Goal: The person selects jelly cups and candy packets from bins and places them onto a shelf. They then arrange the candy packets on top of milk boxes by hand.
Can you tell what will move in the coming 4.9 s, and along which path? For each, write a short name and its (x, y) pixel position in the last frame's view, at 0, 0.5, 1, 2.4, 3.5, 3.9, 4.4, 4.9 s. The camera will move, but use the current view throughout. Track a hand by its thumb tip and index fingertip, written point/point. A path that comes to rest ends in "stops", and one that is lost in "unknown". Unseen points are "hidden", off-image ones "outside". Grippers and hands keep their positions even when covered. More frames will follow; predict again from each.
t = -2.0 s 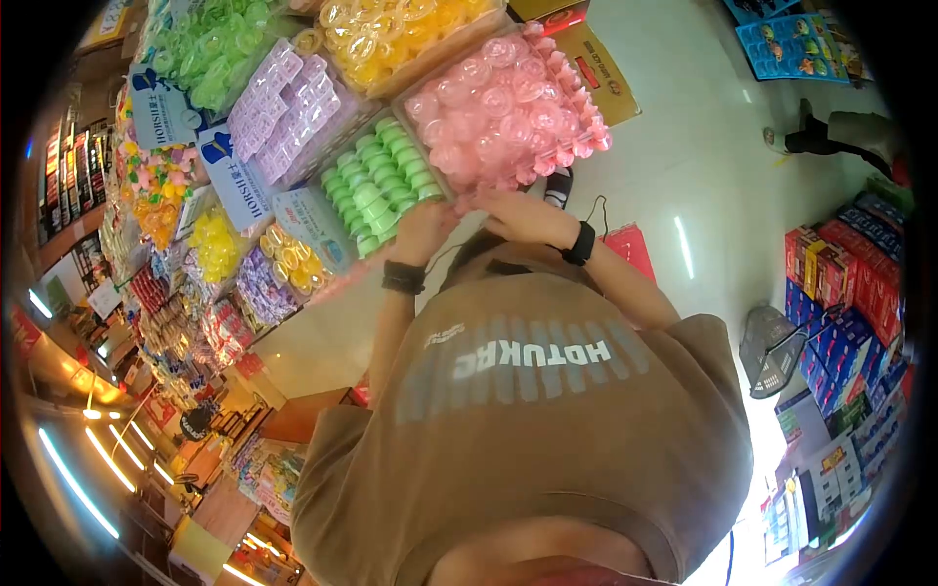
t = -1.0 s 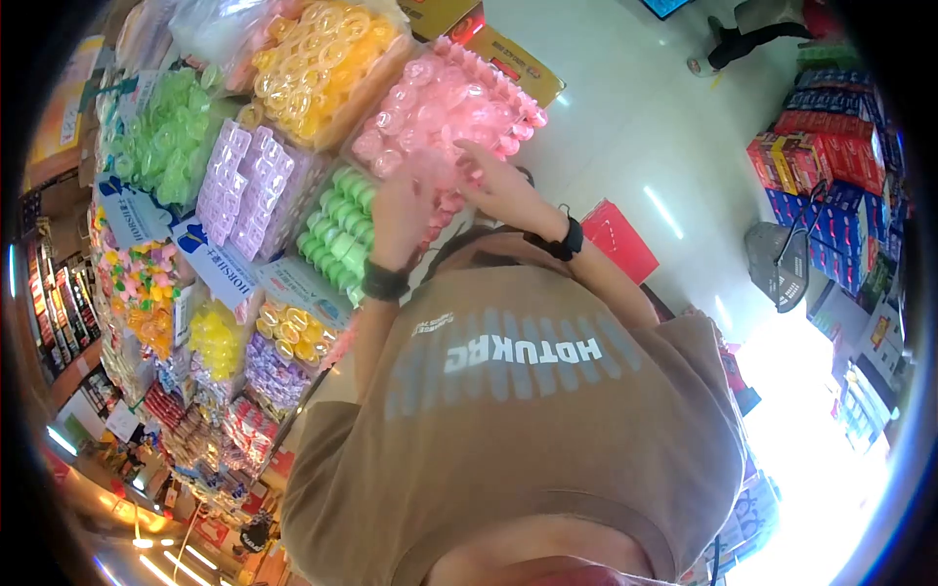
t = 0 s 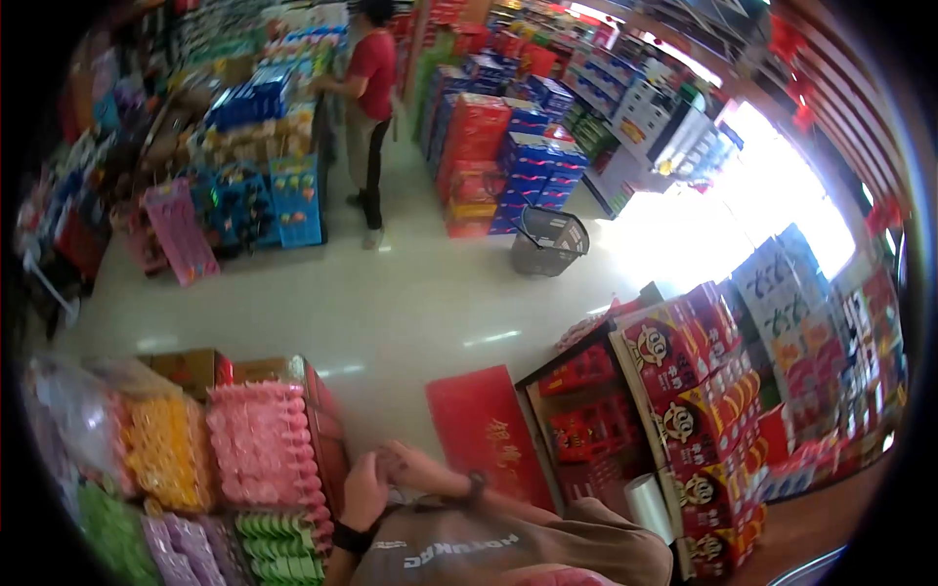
pink jelly cup: (457, 465) (554, 448) (661, 459) (716, 388) (718, 391) hidden hidden hidden
left hand: (383, 463)/(381, 456) (540, 455)/(542, 435) (651, 457)/(662, 449) (704, 395)/(711, 383) (645, 436)/(644, 427) (550, 452)/(549, 441) (397, 503)/(388, 491) (339, 529)/(324, 520)
right hand: (388, 470)/(380, 444) (552, 455)/(552, 434) (651, 461)/(666, 448) (714, 392)/(721, 388) (717, 403)/(725, 399) (589, 432)/(587, 424) (437, 499)/(422, 486) (361, 498)/(350, 493)

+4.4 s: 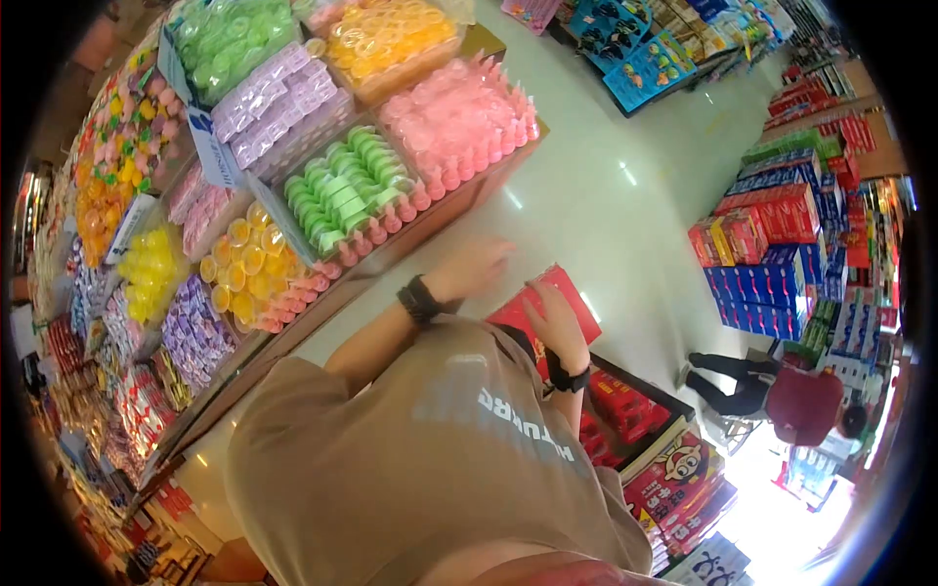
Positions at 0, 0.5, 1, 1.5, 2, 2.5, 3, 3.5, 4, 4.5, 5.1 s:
pink jelly cup: hidden hidden hidden hidden hidden (529, 116) (613, 246) (666, 368) (634, 539) (619, 538) (628, 551)
left hand: (503, 264)/(512, 251) (441, 215)/(443, 198) (481, 108)/(477, 89) (477, 92)/(485, 77) (484, 85)/(479, 74) (532, 110)/(536, 92) (618, 258)/(616, 238) (674, 386)/(690, 368) (643, 545)/(657, 554) (624, 546)/(634, 553) (628, 507)/(636, 515)
right hand: (527, 302)/(531, 283) (488, 227)/(485, 214) (506, 96)/(504, 85) (486, 83)/(487, 74) (495, 90)/(495, 80) (533, 109)/(531, 103) (613, 256)/(614, 254) (681, 382)/(680, 377) (651, 558)/(653, 557) (632, 555)/(635, 562) (645, 551)/(652, 553)

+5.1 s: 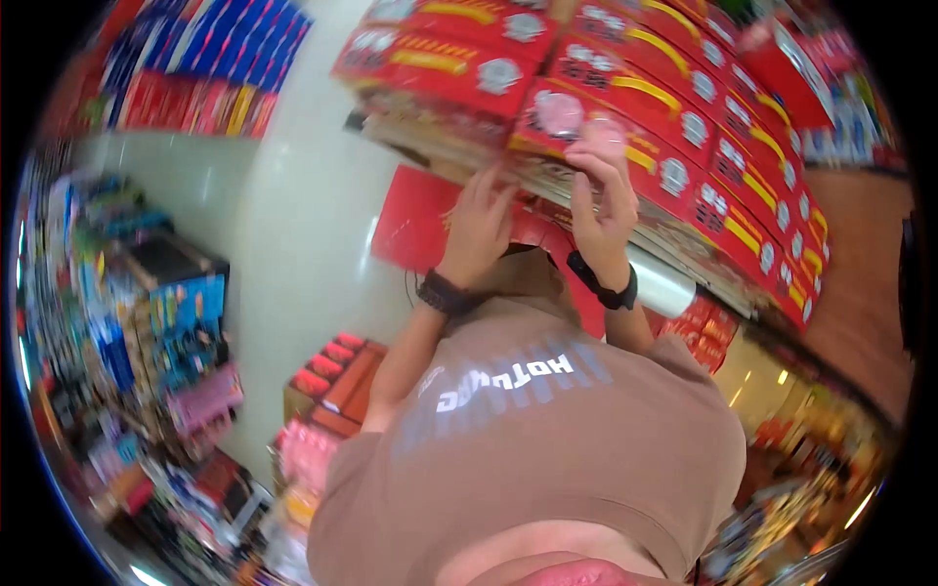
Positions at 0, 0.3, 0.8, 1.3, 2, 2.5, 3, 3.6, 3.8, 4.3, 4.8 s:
pink jelly cup: hidden hidden hidden hidden (316, 493) (317, 398) (543, 255) (647, 164) stops
left hand: (506, 215)/(515, 186) (401, 315)/(396, 300) (347, 487)/(340, 487) (350, 495)/(346, 501) (334, 504)/(314, 508) (334, 428)/(312, 412) (517, 301)/(535, 267) (581, 244)/(614, 207) (503, 264)/(519, 235) (367, 373)/(367, 361) (337, 481)/(328, 477)
right hand: (570, 176)/(570, 156) (379, 290)/(367, 282) (342, 486)/(336, 484) (347, 500)/(336, 494) (323, 487)/(312, 478) (329, 401)/(321, 377) (538, 266)/(561, 244) (639, 176)/(671, 166) (577, 229)/(601, 214) (371, 367)/(357, 355) (338, 488)/(325, 486)

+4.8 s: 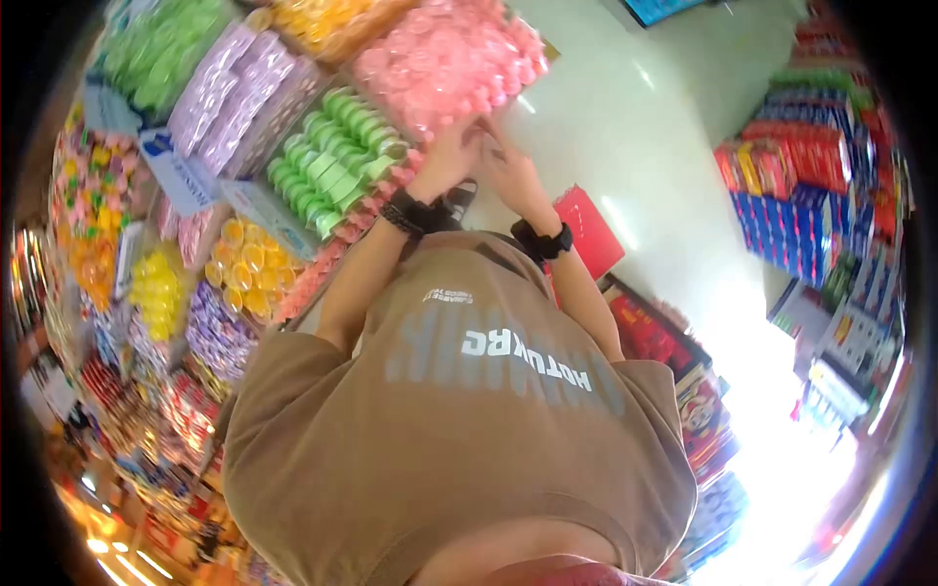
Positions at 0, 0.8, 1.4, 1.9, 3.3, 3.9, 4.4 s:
pink jelly cup: hidden hidden (608, 201) (652, 445) (619, 520) hidden hidden
left hand: (477, 138)/(486, 119) (419, 94)/(422, 76) (597, 236)/(626, 205) (637, 444)/(651, 449) (602, 402)/(607, 399) (572, 225)/(583, 212) (396, 85)/(389, 56)
right hand: (483, 154)/(487, 116) (421, 101)/(427, 78) (592, 202)/(614, 185) (641, 437)/(651, 442) (623, 412)/(628, 411) (578, 221)/(581, 204) (409, 85)/(419, 63)

